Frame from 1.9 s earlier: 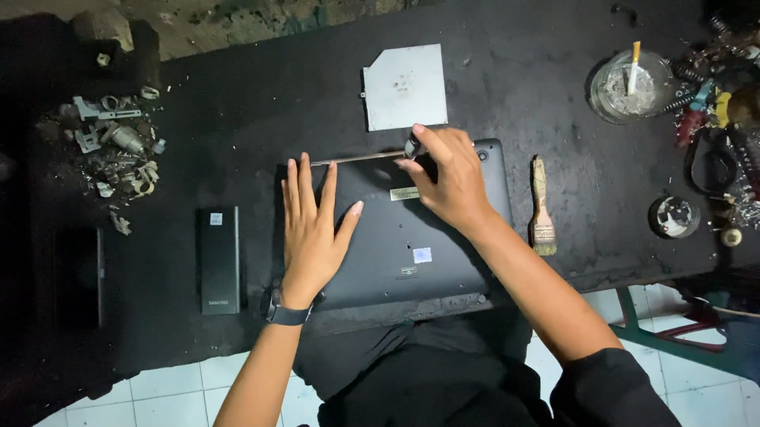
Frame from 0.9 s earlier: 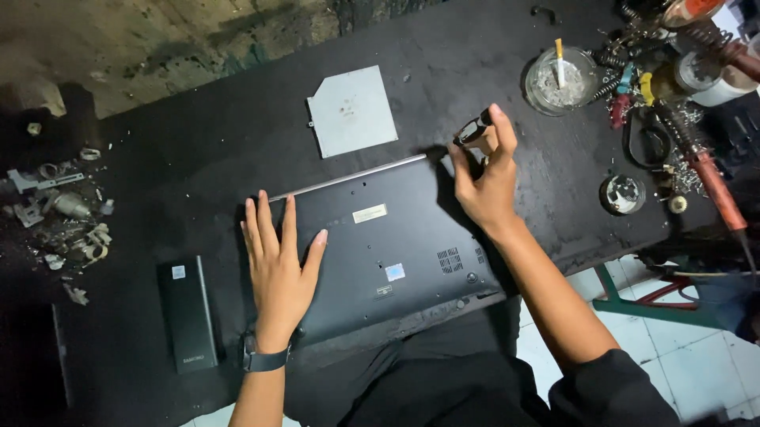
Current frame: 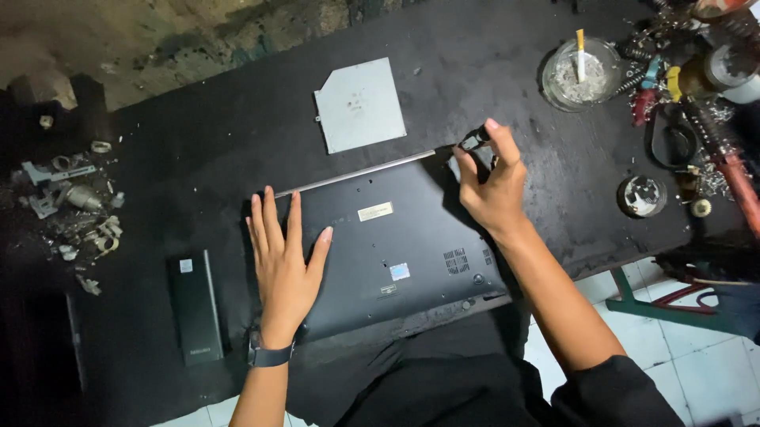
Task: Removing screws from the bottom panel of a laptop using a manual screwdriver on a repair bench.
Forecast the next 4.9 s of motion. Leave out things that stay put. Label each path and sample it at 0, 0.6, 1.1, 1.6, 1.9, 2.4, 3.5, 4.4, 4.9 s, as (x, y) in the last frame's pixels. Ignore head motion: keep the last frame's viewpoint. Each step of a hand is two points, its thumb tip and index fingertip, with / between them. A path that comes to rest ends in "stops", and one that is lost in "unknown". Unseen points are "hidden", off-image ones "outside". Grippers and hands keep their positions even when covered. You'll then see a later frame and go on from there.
black and silver screwdriver: (474, 140) (469, 137) (460, 144) (473, 141) (474, 135) (471, 139) (528, 224) (506, 233) (509, 234)
right hand: (459, 149)/(490, 122) (453, 148)/(485, 115) (454, 154)/(475, 124) (457, 152)/(494, 123) (456, 150)/(494, 122) (459, 151)/(489, 125) (497, 237)/(556, 214) (487, 238)/(524, 223) (491, 239)/(523, 224)

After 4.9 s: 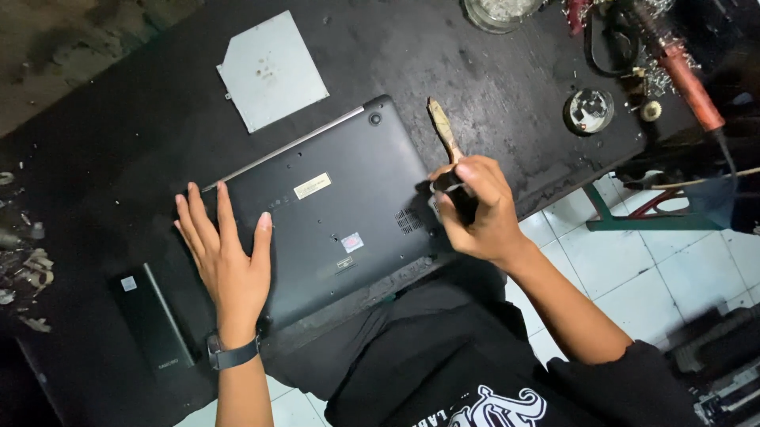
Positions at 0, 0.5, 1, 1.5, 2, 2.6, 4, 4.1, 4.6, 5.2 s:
black and silver screwdriver: (445, 183) (481, 224) (468, 235) (459, 253) (410, 264) (408, 265) (327, 250) stops
right hand: (433, 191)/(452, 169) (465, 228)/(512, 206) (449, 236)/(485, 231) (440, 255)/(490, 247) (397, 266)/(414, 267) (400, 266)/(417, 266) (327, 253)/(315, 255) (329, 249)/(320, 250) (331, 251)/(319, 253) (331, 250)/(314, 261)

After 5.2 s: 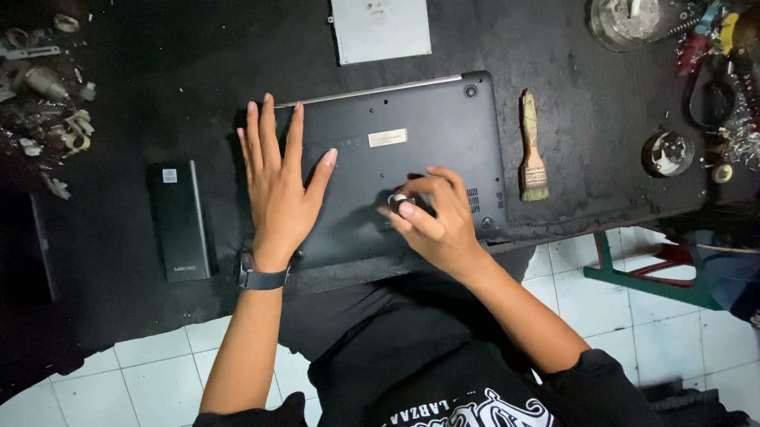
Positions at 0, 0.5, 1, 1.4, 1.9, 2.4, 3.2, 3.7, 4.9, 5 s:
black and silver screwdriver: (399, 203) (412, 235) (376, 262) (371, 264) (366, 269) (285, 267) (264, 282) (263, 188) (234, 76) (237, 91)
left hand: (333, 152)/(301, 104) (333, 160)/(304, 113) (307, 262)/(290, 194) (284, 272)/(275, 168) (285, 270)/(280, 160) (284, 263)/(274, 164) (282, 256)/(263, 162) (290, 272)/(261, 160) (287, 277)/(272, 161) (287, 278)/(275, 163)
right hand: (394, 205)/(393, 206) (399, 237)/(440, 236) (377, 263)/(379, 257) (382, 266)/(370, 262) (353, 273)/(384, 277) (290, 271)/(282, 261) (275, 281)/(255, 292) (269, 202)/(254, 173) (242, 101)/(220, 42) (244, 109)/(220, 60)

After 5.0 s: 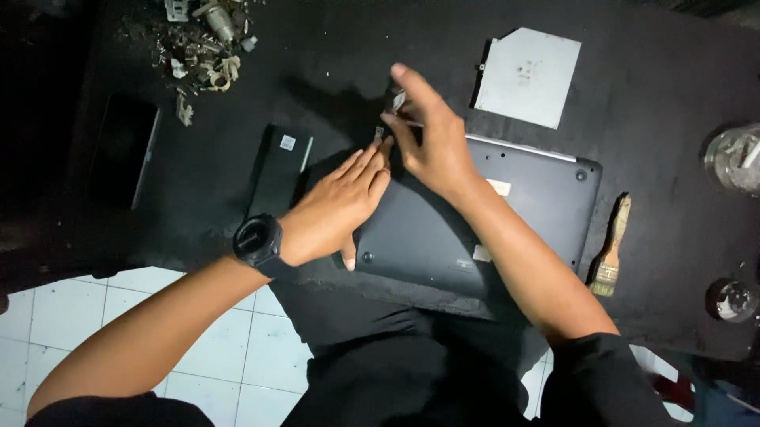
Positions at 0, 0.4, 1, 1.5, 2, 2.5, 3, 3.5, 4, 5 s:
black and silver screwdriver: (395, 100) (388, 109) (390, 111) (480, 56) (429, 126) (435, 127) (434, 129) (561, 98) (545, 132) (529, 144)
left hand: (344, 272)/(387, 168) (339, 278)/(404, 170) (342, 273)/(405, 171) (341, 266)/(411, 168) stops
right hand: (388, 115)/(401, 71) (381, 125)/(391, 79) (390, 127)/(397, 82) (448, 84)/(516, 27) (420, 138)/(433, 98) (427, 131)/(434, 95) (424, 133)/(436, 95) (500, 105)/(575, 83) (517, 151)/(574, 114) (514, 156)/(545, 127)

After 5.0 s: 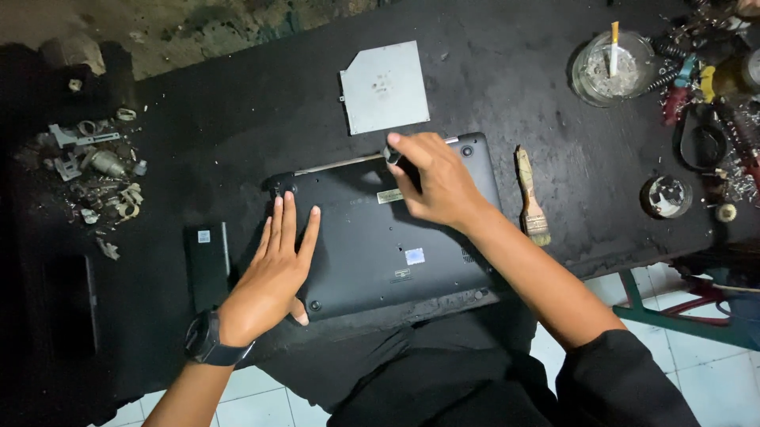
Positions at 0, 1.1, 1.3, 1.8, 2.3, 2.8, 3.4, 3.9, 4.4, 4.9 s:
black and silver screwdriver: (391, 153) (504, 117) (491, 123) (506, 114) (497, 108) (505, 111) (536, 219) (533, 223) (573, 249) (546, 279)
right hand: (391, 166)/(388, 137) (484, 133)/(528, 96) (483, 137)/(508, 105) (489, 132)/(531, 91) (476, 134)/(520, 77) (489, 133)/(531, 85) (513, 231)/(565, 213) (513, 233)/(559, 218) (535, 256)/(605, 253) (517, 279)/(572, 283)

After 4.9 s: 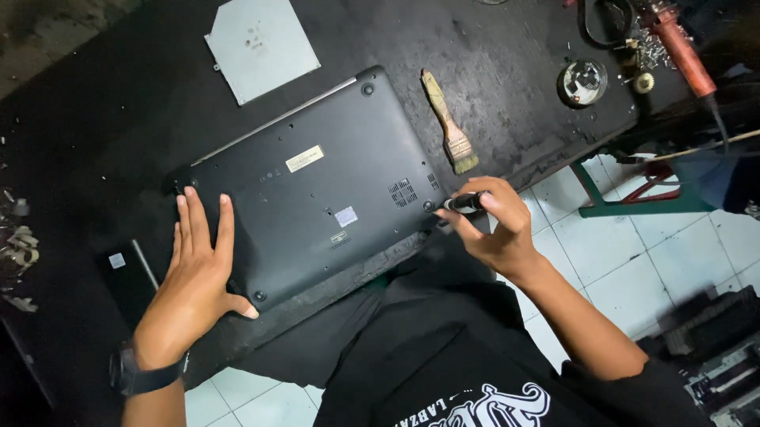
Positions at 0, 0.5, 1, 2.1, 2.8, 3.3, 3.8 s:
black and silver screwdriver: (464, 203) (465, 200) (467, 201) (399, 234) (393, 224) (320, 218) (324, 226)
left hand: (258, 315)/(226, 199) (257, 315)/(227, 199) (257, 315)/(226, 199) (251, 315)/(224, 199) (251, 315)/(222, 199) (39, 336)/(26, 333) (20, 368)/outside
right hand: (444, 211)/(481, 200) (446, 212)/(488, 194) (448, 215)/(490, 196) (395, 239)/(406, 233) (384, 229)/(412, 223) (328, 225)/(322, 217) (327, 228)/(327, 226)

